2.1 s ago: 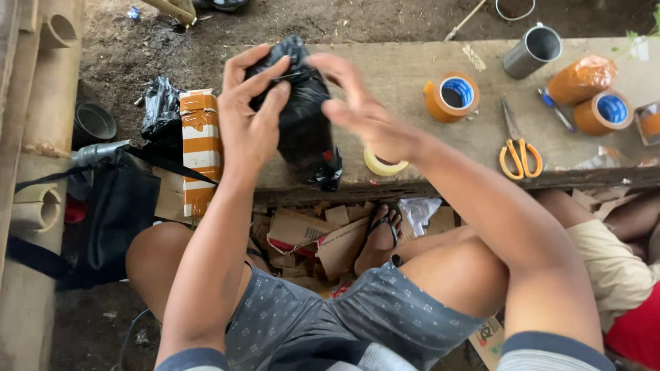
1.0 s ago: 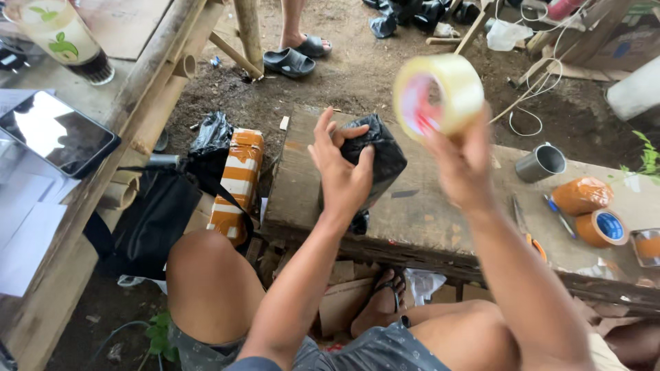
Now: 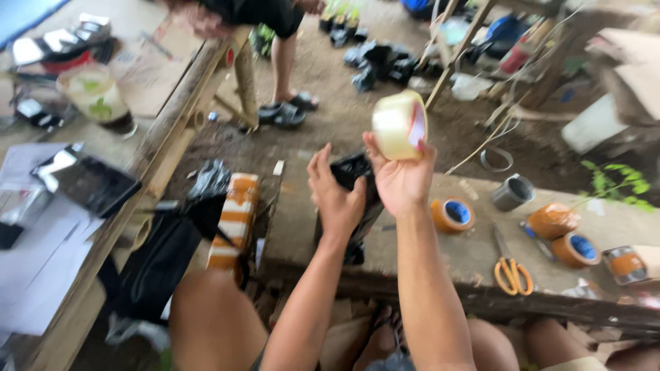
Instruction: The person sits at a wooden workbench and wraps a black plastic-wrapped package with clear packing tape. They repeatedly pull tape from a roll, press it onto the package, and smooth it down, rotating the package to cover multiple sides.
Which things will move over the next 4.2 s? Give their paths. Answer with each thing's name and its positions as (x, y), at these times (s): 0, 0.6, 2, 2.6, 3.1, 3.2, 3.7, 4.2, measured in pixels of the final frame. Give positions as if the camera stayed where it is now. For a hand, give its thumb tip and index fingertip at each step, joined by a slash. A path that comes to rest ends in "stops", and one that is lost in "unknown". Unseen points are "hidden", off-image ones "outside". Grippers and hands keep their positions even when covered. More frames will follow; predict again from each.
black plastic-wrapped package: (354, 201) (351, 196) (331, 200) stops
clear packing tape roll: (400, 126) (413, 132) (344, 156) (345, 155) stops
left hand: (361, 180)/(327, 146) (360, 181)/(356, 175) (339, 118)/(352, 126) (318, 136)/(316, 151) (324, 131)/(327, 140) (322, 131)/(326, 138) (319, 141)/(330, 135) (325, 156)/(321, 149)
right hand: (421, 139)/(404, 132) (413, 139)/(428, 132) (363, 168)/(372, 152) (360, 165)/(371, 154) (361, 162)/(372, 152) (361, 163)/(372, 153) (356, 161)/(370, 153) (353, 160)/(368, 156)

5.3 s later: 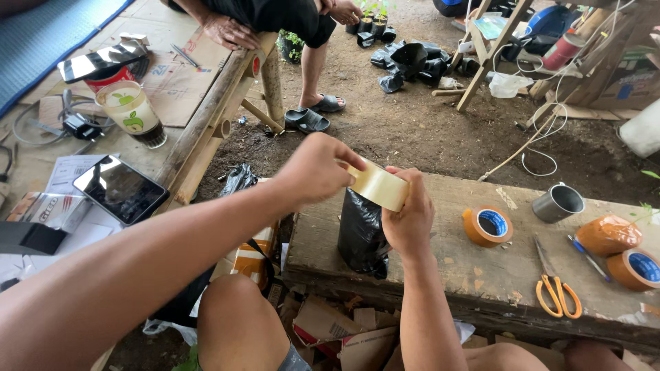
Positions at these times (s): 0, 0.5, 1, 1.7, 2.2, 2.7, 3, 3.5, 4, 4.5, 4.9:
clear packing tape roll: (378, 185) (378, 184) (418, 189) (309, 279) (299, 274) (303, 278) (299, 275) (314, 286) (330, 294) stops
left hand: (349, 185)/(358, 172) (353, 181)/(354, 166) (394, 200)/(386, 133) (300, 302)/(316, 252) (293, 297)/(313, 250) (301, 297)/(315, 253) (295, 299)/(313, 254) (310, 308)/(305, 277) (319, 311)/(314, 290) (325, 310)/(316, 290) (324, 315)/(316, 291)
right hand: (384, 183)/(393, 177) (384, 184)/(396, 177) (412, 191)/(437, 185) (343, 277)/(320, 281) (330, 274)/(299, 274) (319, 284)/(302, 277) (319, 285)/(300, 276) (328, 254)/(319, 275) (339, 255)/(328, 281) stops

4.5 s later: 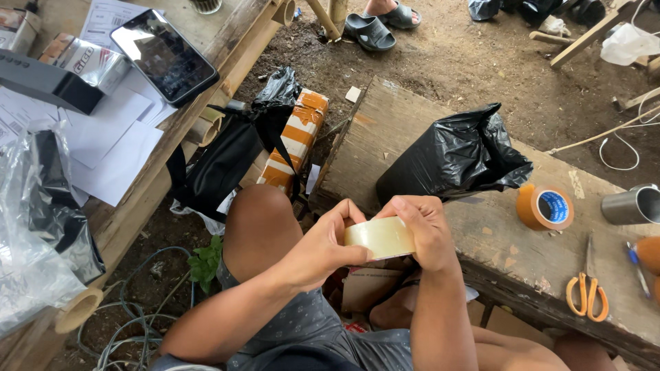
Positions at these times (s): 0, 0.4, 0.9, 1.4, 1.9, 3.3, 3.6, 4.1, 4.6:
clear packing tape roll: (378, 239) (379, 240) (378, 243) (378, 241) (379, 243) (373, 201) (362, 207) (371, 195) (365, 198)
left hand: (368, 254)/(362, 230) (365, 258)/(361, 231) (367, 262)/(360, 232) (364, 260)/(360, 231) (362, 260)/(360, 232) (334, 211)/(348, 201) (327, 218)/(337, 198) (347, 204)/(356, 191) (354, 198)/(357, 186)
right hand: (400, 201)/(378, 223) (397, 202)/(377, 224) (395, 205)/(377, 227) (393, 204)/(376, 226) (394, 208)/(375, 228) (347, 238)/(361, 218) (341, 245)/(351, 224) (352, 232)/(364, 213) (350, 235)/(355, 202)

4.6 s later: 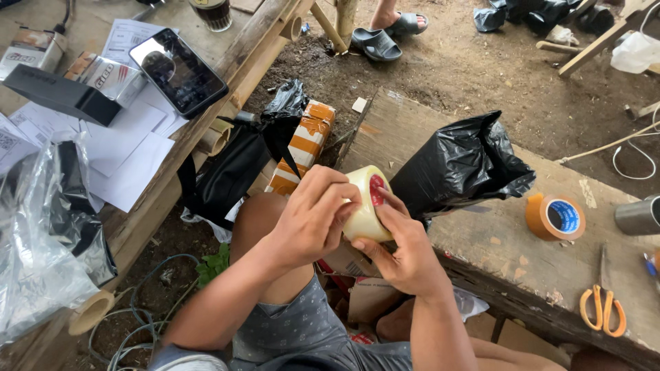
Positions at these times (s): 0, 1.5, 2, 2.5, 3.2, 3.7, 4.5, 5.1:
clear packing tape roll: (367, 204) (348, 200) (346, 216) (351, 231) (321, 204) (351, 209) (341, 200) (349, 210)
left hand: (356, 204)/(358, 192) (366, 241)/(335, 164) (352, 248)/(352, 186) (351, 262)/(356, 194) (330, 239)/(313, 175) (359, 254)/(339, 186) (355, 233)/(325, 167) (360, 255)/(327, 180)
right hand: (353, 241)/(358, 208) (361, 221)/(379, 178) (375, 213)/(379, 195) (392, 199)/(392, 204) (343, 217)/(344, 209) (357, 226)/(356, 213) (356, 212)/(361, 204) (362, 240)/(355, 204)

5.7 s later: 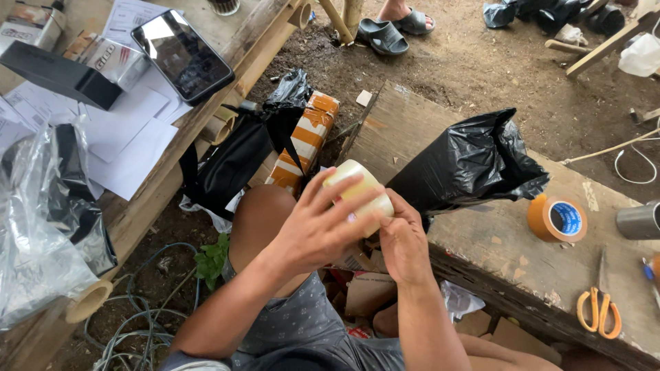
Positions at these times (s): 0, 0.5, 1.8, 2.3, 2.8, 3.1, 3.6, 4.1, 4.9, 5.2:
clear packing tape roll: (357, 198) (356, 204) (363, 194) (362, 191) (366, 189) (361, 196) (366, 201) (360, 200) (351, 192) (447, 211)
left hand: (361, 233)/(378, 208) (369, 243)/(363, 187) (335, 209)/(341, 196) (342, 207)/(342, 182) (337, 196)/(340, 187) (334, 201)/(337, 189) (337, 201)/(337, 194) (327, 199)/(333, 188) (331, 154)/(336, 151) (387, 11)/(391, 28)
right hand: (387, 218)/(368, 197) (384, 221)/(361, 190) (355, 230)/(362, 206) (357, 224)/(363, 195) (354, 221)/(362, 195) (355, 214)/(363, 189) (347, 206)/(363, 185) (337, 204)/(356, 193) (354, 191)/(354, 193) (467, 229)/(443, 200)

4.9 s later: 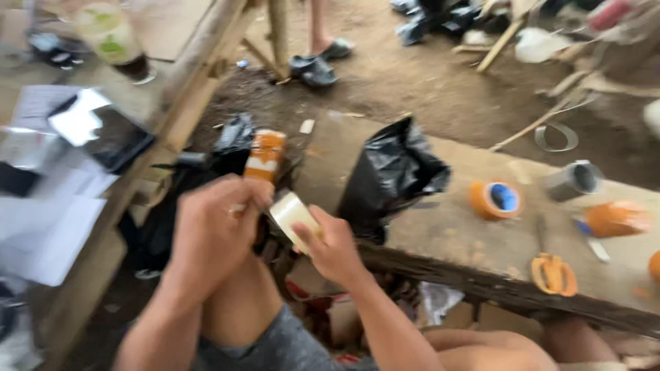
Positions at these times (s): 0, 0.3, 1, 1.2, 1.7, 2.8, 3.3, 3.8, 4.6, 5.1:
black plastic-wrapped package: (392, 177) (392, 177) (392, 177) (392, 177) (396, 180) (385, 182) (384, 184) (382, 187) (382, 191) (356, 164)
clear packing tape roll: (295, 222) (373, 220) (452, 236) (438, 241) (440, 243) (440, 243) (440, 243) (440, 243) (440, 243) (434, 244)
left hand: (258, 192)/(262, 188) (268, 61)/(279, 73) (379, 308)/(396, 291) (366, 332)/(388, 302) (389, 225)/(375, 183) (388, 199)/(390, 163) (385, 181)/(389, 167) (382, 176)/(385, 167) (391, 171)/(387, 139) (326, 123)/(330, 118)
right hand: (295, 220)/(299, 221) (389, 232)/(371, 210) (472, 262)/(465, 246) (462, 256)/(456, 251) (430, 214)/(435, 159) (411, 174)/(412, 154) (401, 174)/(424, 137) (402, 175)/(396, 131) (399, 168)/(387, 151) (441, 272)/(442, 256)

